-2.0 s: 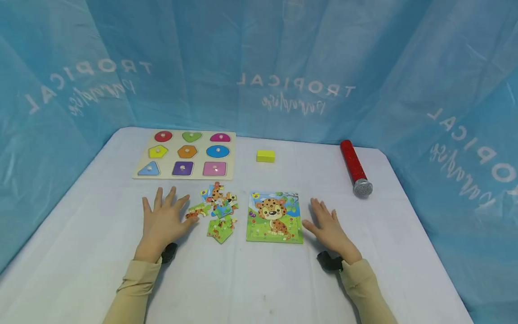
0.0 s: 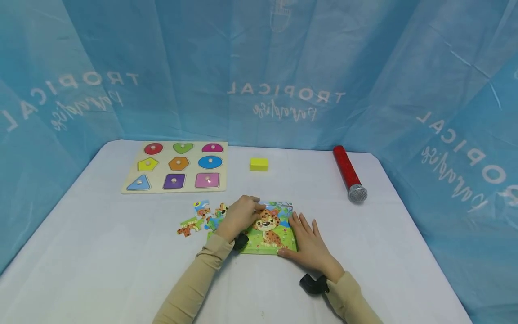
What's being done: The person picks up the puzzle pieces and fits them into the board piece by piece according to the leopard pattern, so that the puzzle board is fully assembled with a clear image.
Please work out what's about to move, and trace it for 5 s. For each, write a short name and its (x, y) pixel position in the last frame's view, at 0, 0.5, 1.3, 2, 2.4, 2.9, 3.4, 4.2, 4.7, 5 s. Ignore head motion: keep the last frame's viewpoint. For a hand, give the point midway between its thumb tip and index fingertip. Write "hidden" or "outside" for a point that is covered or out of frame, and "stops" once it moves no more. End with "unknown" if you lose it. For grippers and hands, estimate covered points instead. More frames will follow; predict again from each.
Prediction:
sky and sun corner puzzle piece: (203, 209) (203, 209) (202, 210) (203, 204) (244, 210) (251, 210) (247, 205) stops
left hand: (258, 211) (255, 212) (196, 207) (199, 202) (241, 210) (250, 211) (259, 217) (261, 223) (261, 221) (254, 217)

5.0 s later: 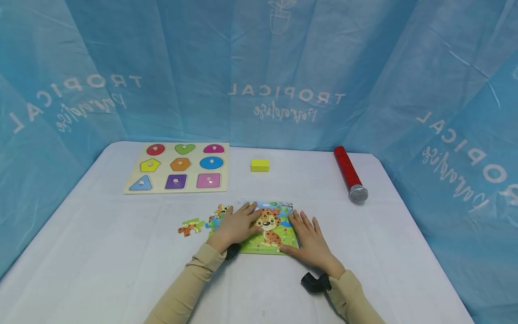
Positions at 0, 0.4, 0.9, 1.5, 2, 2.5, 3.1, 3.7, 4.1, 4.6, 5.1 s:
blue pond puzzle piece: (214, 222) (212, 222) (211, 221) (239, 211) (271, 213) (279, 218) (285, 222) stops
left hand: (255, 217) (221, 214) (208, 217) (237, 204) (262, 210) (269, 228) (279, 224) (276, 220) (237, 210) (209, 214) (212, 211)

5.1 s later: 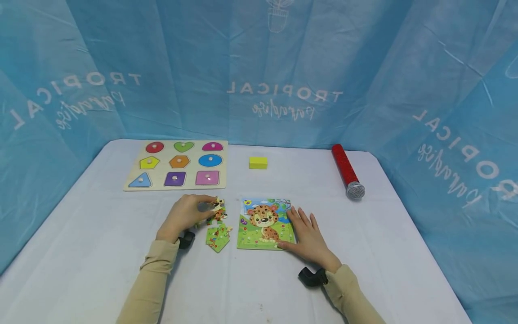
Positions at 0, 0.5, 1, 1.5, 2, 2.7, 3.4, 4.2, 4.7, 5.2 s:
leopard face puzzle piece: (218, 207) (260, 216) (266, 220) stops
leopard cheek and flower puzzle piece: (217, 218) (217, 218) (217, 218) (217, 218) (217, 218) (215, 217) (244, 220) (248, 221) stops
left hand: (211, 207) (249, 216) (259, 226) (261, 233) (253, 220) (205, 219) (229, 220) (243, 225) (248, 231) (247, 229)

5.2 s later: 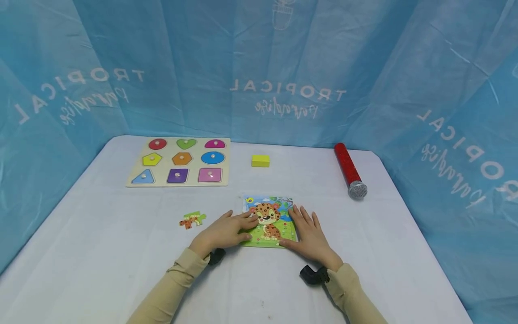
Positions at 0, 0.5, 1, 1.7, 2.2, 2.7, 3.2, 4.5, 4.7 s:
leopard body puzzle piece: (192, 220) (191, 221) (191, 222) (259, 222) (266, 231) (269, 233) stops
green grass corner puzzle piece: (228, 227) (228, 227) (228, 227) (228, 227) (228, 227) (228, 227) (228, 227) (242, 225) (274, 232)
left hand: (250, 227) (222, 213) (195, 218) (249, 216) (253, 234) (264, 246) (267, 246) (245, 226) (265, 232)

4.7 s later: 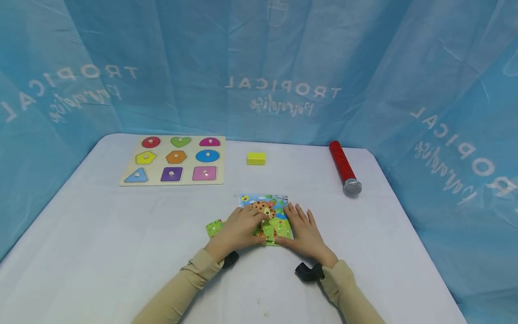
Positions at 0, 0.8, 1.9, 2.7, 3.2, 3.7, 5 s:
green grass corner puzzle piece: (270, 230) (281, 237) stops
green flowery corner puzzle piece: (215, 228) hidden hidden (217, 225) (221, 221) (247, 234) (245, 237)
left hand: (262, 230) (242, 229) (231, 230) (221, 227) (218, 222) (243, 235) (217, 224)

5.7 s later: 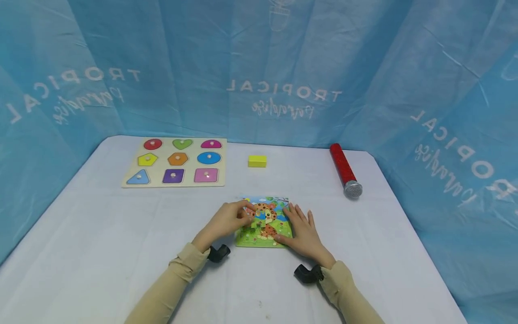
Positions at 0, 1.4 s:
sky and leopard ear puzzle piece: (261, 213) (274, 217)
left hand: (250, 214) (274, 229)

